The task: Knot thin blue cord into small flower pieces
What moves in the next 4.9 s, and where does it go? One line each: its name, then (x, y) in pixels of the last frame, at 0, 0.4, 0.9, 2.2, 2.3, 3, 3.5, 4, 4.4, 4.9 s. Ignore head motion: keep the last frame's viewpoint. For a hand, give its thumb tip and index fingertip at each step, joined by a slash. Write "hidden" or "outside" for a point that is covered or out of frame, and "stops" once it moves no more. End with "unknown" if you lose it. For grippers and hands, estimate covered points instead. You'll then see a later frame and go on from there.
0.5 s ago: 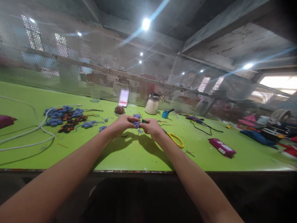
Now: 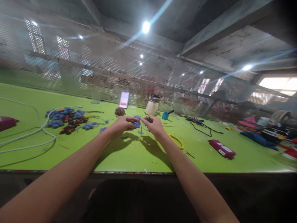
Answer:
blue cord flower piece: (136, 125) (137, 123) (138, 121) (139, 119) (139, 119) (139, 120) (139, 118) (137, 120) stops
left hand: (136, 128)/(140, 121) (138, 126)/(141, 118) (137, 125)/(142, 116) (139, 122)/(137, 125) (139, 122)/(137, 125) (138, 121)/(137, 122) (135, 114)/(135, 117) (138, 122)/(138, 116) (139, 123)/(139, 118) (138, 125)/(141, 119)

